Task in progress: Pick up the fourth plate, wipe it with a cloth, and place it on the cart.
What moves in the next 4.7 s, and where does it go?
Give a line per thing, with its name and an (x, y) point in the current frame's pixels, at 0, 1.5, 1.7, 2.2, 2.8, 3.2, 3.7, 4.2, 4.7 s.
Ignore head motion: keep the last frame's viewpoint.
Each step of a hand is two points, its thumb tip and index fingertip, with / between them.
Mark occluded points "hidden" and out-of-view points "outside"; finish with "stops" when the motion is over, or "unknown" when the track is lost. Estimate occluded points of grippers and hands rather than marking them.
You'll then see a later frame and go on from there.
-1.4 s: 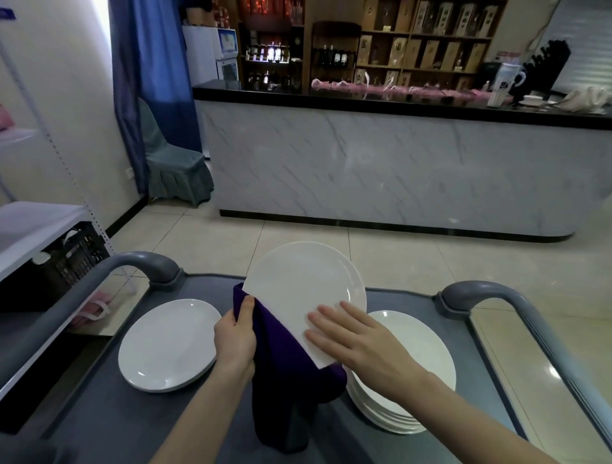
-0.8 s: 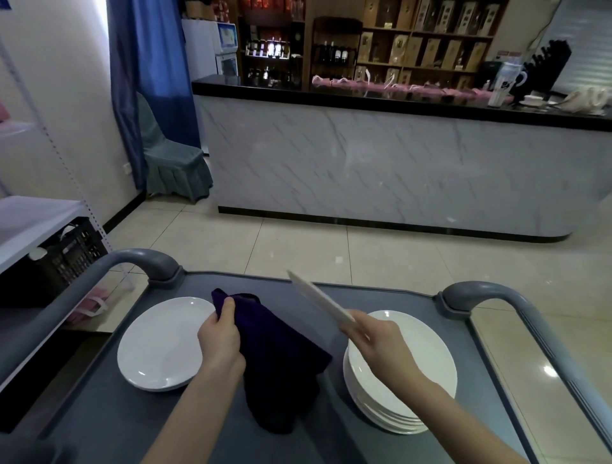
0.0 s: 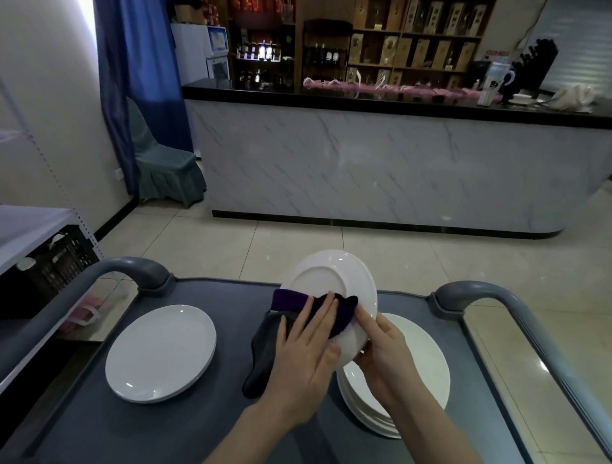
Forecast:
white round plate: (329, 307) (357, 315) (349, 325) (334, 332) (247, 318) (186, 341) (170, 347) (176, 354) (169, 353)
dark purple cloth: (290, 325) (311, 367) (329, 340) (309, 401) (285, 406) stops
left hand: (336, 337)/(336, 297) (367, 352)/(363, 309) (368, 329)/(362, 292) (318, 368)/(306, 329) (178, 309)/(188, 302) (132, 352)/(129, 330) (110, 358)/(106, 332) (111, 359)/(116, 337) (113, 355)/(111, 333)
right hand: (357, 305)/(341, 302) (395, 316)/(375, 311) (386, 324)/(367, 320) (360, 333)/(350, 332) (258, 358)/(241, 332) (177, 392)/(162, 361) (205, 348)/(210, 333) (208, 349)/(211, 333) (213, 343)/(216, 330)

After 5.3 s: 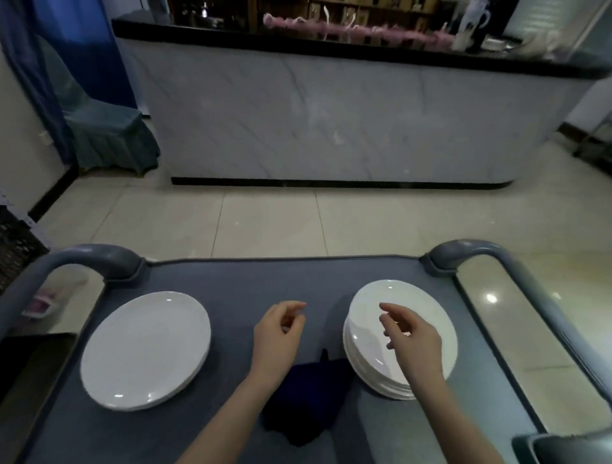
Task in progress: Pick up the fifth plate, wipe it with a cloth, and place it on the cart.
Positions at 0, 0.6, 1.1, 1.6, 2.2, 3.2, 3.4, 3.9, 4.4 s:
white round plate: (403, 332) (396, 332) (393, 331) (367, 325) (343, 342) (336, 320) (346, 322) (346, 320) (358, 314)
dark purple cloth: (308, 397) (308, 397) (308, 397) (308, 397) (285, 398) (297, 342) (326, 337) (315, 332) (331, 303)
left hand: (299, 316)/(308, 306) (361, 339)/(354, 323) (356, 339)/(354, 322) (325, 344)/(319, 327) (269, 351)/(266, 336) (383, 357)/(383, 308) (329, 329)/(337, 299) (373, 347)/(383, 317) (347, 319)/(340, 281)
right hand: (386, 317)/(380, 306) (441, 337)/(447, 315) (443, 339)/(444, 319) (415, 312)/(417, 295) (386, 318)/(378, 316) (379, 298)/(368, 308) (390, 301)/(378, 302) (394, 290)/(381, 299) (406, 279)/(396, 278)

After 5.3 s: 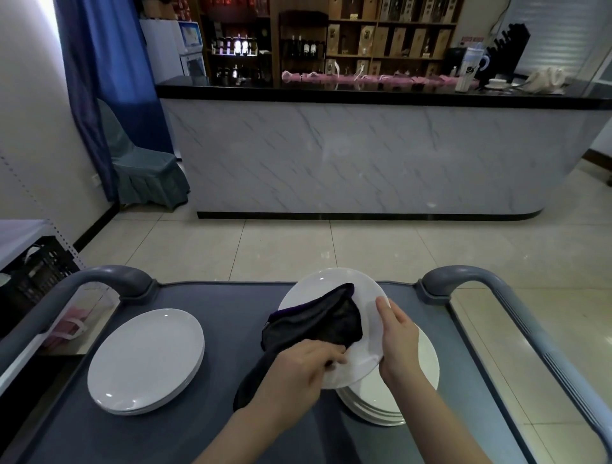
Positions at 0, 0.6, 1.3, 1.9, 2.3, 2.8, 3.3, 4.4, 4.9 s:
white round plate: (333, 327) (315, 347) (327, 323) (341, 318) (316, 327) (313, 348) (326, 340) (332, 356) (318, 322)
dark purple cloth: (304, 333) (306, 348) (318, 348) (291, 364) (309, 361) (280, 370) (281, 372) (276, 382) (279, 378)
left hand: (316, 360)/(340, 359) (342, 358)/(366, 324) (359, 358)/(367, 315) (314, 349)/(319, 308) (353, 349)/(362, 308) (320, 300)/(320, 267) (292, 291)/(288, 293) (296, 304)/(300, 292) (266, 301)/(271, 310)
right hand: (375, 299)/(366, 298) (362, 308)/(348, 314) (378, 297)/(366, 299) (391, 287)/(379, 289) (366, 299)/(348, 306) (354, 312)/(360, 343) (364, 297)/(350, 291) (350, 293)/(340, 300) (372, 286)/(357, 292)

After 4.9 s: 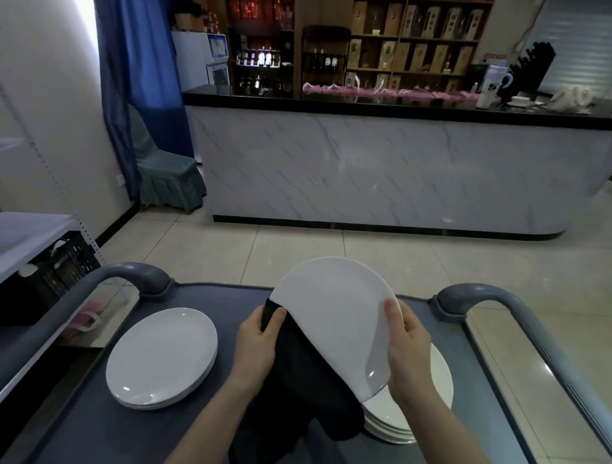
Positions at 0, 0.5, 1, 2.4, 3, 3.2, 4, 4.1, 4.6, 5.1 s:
white round plate: (333, 331) (338, 385) (332, 358) (320, 347) (317, 332) (318, 348) (323, 371) (322, 374) (312, 322) (317, 339)
dark purple cloth: (292, 385) (271, 399) (283, 389) (275, 388) (280, 381) (272, 385) (275, 389) (273, 390) (271, 377) (272, 387)
left hand: (282, 307)/(287, 316) (313, 322)/(307, 331) (293, 305)/(295, 307) (276, 309)/(276, 320) (269, 303)/(269, 320) (274, 301)/(266, 319) (302, 312)/(294, 317) (305, 316)/(295, 322) (265, 290)/(266, 295) (269, 304)/(269, 314)
right hand: (388, 298)/(373, 304) (327, 315)/(341, 333) (356, 299)/(355, 315) (351, 298)/(350, 317) (364, 294)/(354, 311) (340, 303)/(341, 301) (330, 310)/(343, 329) (326, 313)/(340, 333) (349, 283)/(350, 295) (349, 281)/(362, 311)

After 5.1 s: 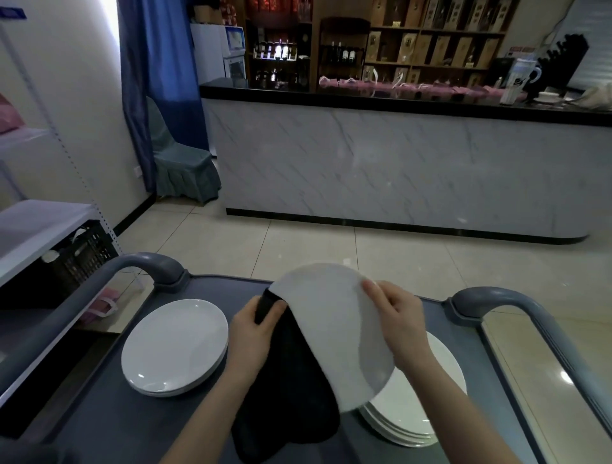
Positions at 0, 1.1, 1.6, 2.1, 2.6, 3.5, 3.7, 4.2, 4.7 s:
white round plate: (329, 338) (333, 377) (325, 327) (321, 336) (329, 378) (333, 370) (319, 329) (322, 334) (328, 316)
dark purple cloth: (282, 383) (269, 391) (285, 383) (280, 384) (266, 392) (273, 384) (284, 380) (277, 380) (295, 376)
left hand: (282, 300)/(281, 310) (304, 317)/(301, 318) (277, 303)/(279, 308) (274, 299)/(276, 309) (299, 317)/(290, 323) (307, 313)/(296, 320) (271, 299)/(273, 311) (277, 297)/(274, 303) (282, 314)/(283, 304)
right hand: (364, 280)/(377, 312) (328, 312)/(333, 320) (370, 290)/(365, 308) (361, 288)/(368, 316) (326, 309)/(334, 325) (337, 306)/(343, 325) (362, 288)/(367, 319) (356, 287)/(358, 310) (383, 291)/(371, 312)

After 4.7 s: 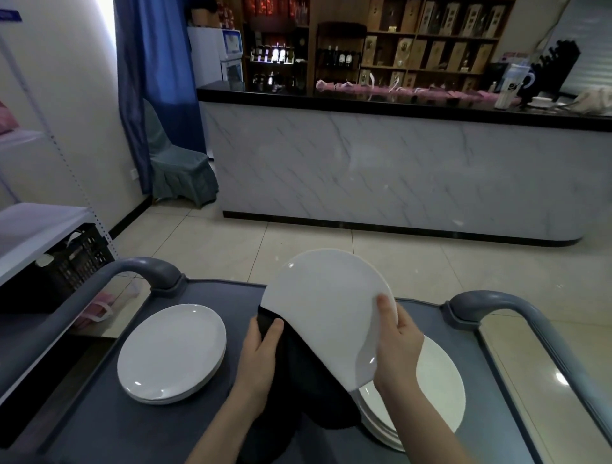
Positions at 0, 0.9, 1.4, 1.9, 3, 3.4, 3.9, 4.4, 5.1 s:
white round plate: (328, 321) (321, 314) (305, 313) (314, 323) (340, 329) (352, 314) (361, 318) (360, 340) (334, 328)
dark purple cloth: (295, 383) (293, 380) (278, 384) (272, 381) (295, 332) (294, 361) (298, 356) (304, 363) (314, 408)
left hand: (281, 320)/(282, 310) (287, 321)/(276, 316) (256, 310)/(261, 313) (250, 304)/(261, 315) (339, 306)/(342, 270) (347, 345)/(347, 304) (338, 343)/(340, 304) (347, 331)/(347, 295) (270, 332)/(277, 319)
right hand: (382, 296)/(370, 318) (378, 298)/(360, 317) (335, 380)/(326, 334) (335, 355)/(322, 343) (367, 329)/(350, 324) (379, 320)/(364, 314) (392, 322)/(376, 315) (388, 341)/(372, 338) (353, 349)/(343, 350)

